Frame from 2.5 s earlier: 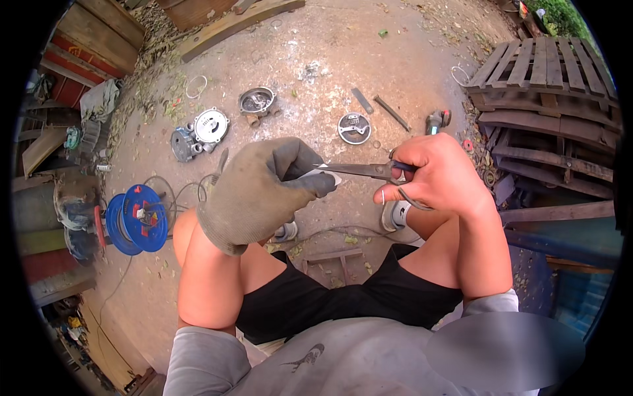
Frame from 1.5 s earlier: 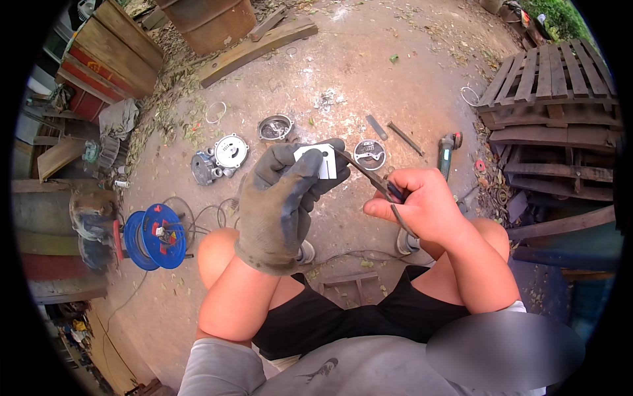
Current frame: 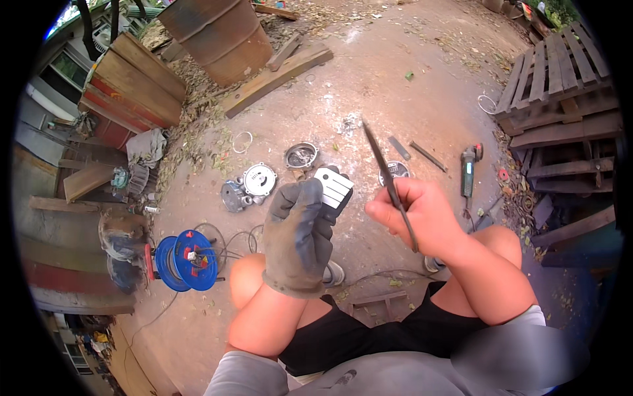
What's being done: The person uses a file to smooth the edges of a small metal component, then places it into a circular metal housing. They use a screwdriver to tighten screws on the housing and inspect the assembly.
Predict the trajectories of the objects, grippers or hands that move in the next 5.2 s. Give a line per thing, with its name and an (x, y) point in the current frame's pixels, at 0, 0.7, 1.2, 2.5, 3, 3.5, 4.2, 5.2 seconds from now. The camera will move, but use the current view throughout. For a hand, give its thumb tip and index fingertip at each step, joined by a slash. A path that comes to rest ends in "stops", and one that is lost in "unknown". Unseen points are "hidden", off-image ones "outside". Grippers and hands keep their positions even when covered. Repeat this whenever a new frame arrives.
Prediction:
large metal scissors: (389, 181) (374, 219) (375, 219) (370, 210) (370, 213) (366, 220) stops
white slotted metal plate: (333, 187) (316, 184) (318, 183) (309, 178) (304, 177) (303, 177) (293, 176) (303, 176)
left hand: (306, 184)/(313, 182) (287, 192)/(293, 167) (287, 192)/(294, 169) (280, 186)/(290, 168) (276, 186)/(284, 167) (275, 186)/(283, 166) (268, 186)/(275, 169) (277, 184)/(282, 170)
right hand: (367, 208)/(378, 215) (351, 240)/(382, 240) (351, 239)/(384, 239) (354, 236)/(387, 230) (353, 240)/(389, 232) (350, 245)/(384, 237) stops

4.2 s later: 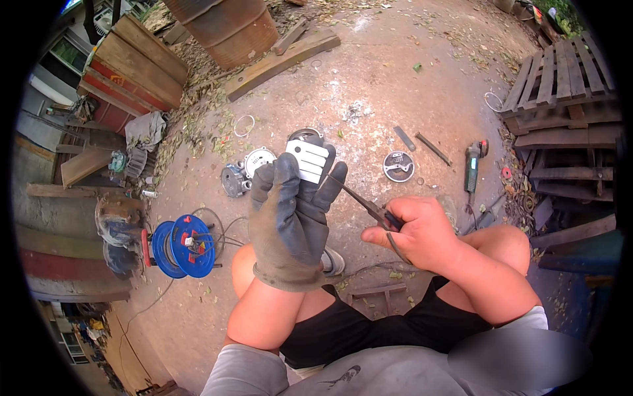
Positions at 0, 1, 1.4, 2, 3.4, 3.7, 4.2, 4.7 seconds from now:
white slotted metal plate: (308, 160) (318, 160) (316, 159) (338, 172) (326, 173) (316, 169) stops
left hand: (280, 170)/(288, 151) (290, 168)/(295, 153) (288, 160)/(300, 148) (318, 158)/(328, 155) (309, 155)/(313, 163) (298, 151)/(305, 159) stops
right hand: (361, 240)/(396, 231) (362, 236)/(397, 226) (365, 238)/(398, 231) (365, 245)/(401, 252) (371, 243)/(410, 251) (372, 238)/(406, 249) stops

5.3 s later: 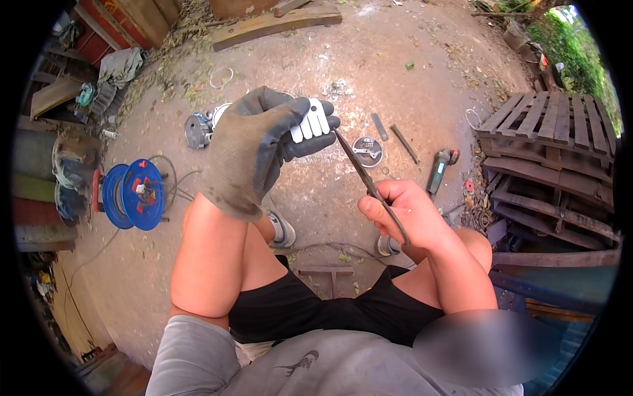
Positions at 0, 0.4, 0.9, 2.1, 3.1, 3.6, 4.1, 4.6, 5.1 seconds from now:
large metal scissors: (368, 182) (509, 140) hidden (421, 165) (411, 152) stops
white slotted metal plate: (311, 120) (316, 91) (289, 62) (360, 135) (369, 145) stops
left hand: (300, 99)/(300, 106) (308, 83)/(305, 89) (260, 53)/(279, 46) (357, 133)/(354, 135) (364, 147)/(359, 145) (361, 147)/(356, 144) (352, 151)/(347, 146) (349, 149)/(345, 144) (362, 132)/(364, 123)
right hand: (357, 200)/(376, 220) (511, 129)/(489, 119) (423, 307)/(428, 311) (422, 180)/(423, 177) (410, 165)/(413, 159) (423, 172)/(424, 169) (419, 170)/(421, 169) (412, 147)/(411, 146) (418, 156)/(416, 156)

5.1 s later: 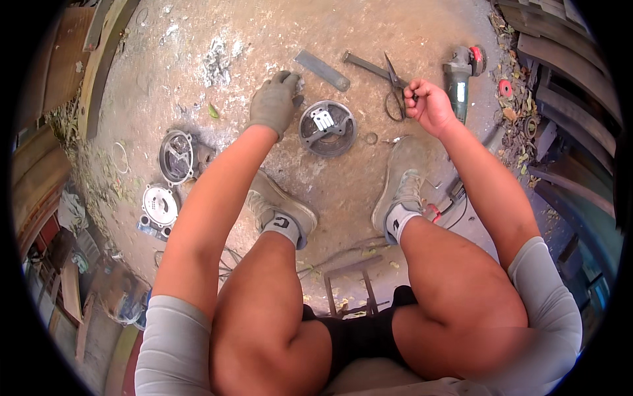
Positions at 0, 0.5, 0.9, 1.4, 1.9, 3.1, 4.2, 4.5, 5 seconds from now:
small gray metal retainer: (298, 98) (291, 110) (320, 142) (322, 140) (322, 136) (324, 139) (314, 121) (318, 118) (319, 118)
left hand: (299, 95)/(294, 77) (298, 116)/(282, 98) (325, 151)/(316, 132) (326, 150)/(319, 128) (324, 147)/(317, 127) (326, 150)/(316, 130) (318, 129)/(307, 111) (322, 123)/(311, 108) (320, 127)/(316, 117)
right hand: (414, 87)/(411, 87) (340, 128)/(339, 121) (339, 126)/(335, 115) (338, 126)/(333, 115) (335, 121)/(331, 113) (336, 121)/(331, 111) (343, 131)/(329, 121) (345, 131)/(331, 121) (350, 133)/(333, 123)

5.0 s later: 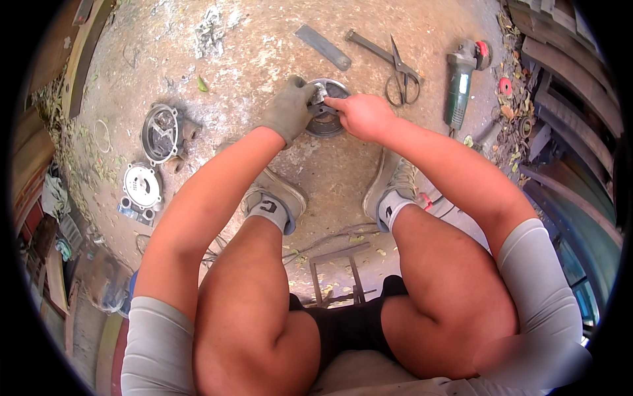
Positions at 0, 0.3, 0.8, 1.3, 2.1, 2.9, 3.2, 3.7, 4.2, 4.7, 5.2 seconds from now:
left hand: (316, 106)/(312, 95) (312, 105)/(312, 98) (311, 107)/(312, 98) (314, 106)/(312, 98) (309, 103)/(308, 98) (317, 105)/(311, 97) (318, 104)/(310, 96) (307, 101)/(309, 97) (307, 102)/(309, 97) (317, 103)/(306, 83) (317, 104)/(310, 86)
right hand: (347, 114)/(329, 103) (349, 116)/(330, 103) (350, 115)/(328, 103) (351, 107)/(342, 101) (332, 90)/(329, 84) (325, 87)/(319, 83) (329, 88)/(322, 84) (331, 92)/(325, 88) (331, 90)/(325, 87) stops

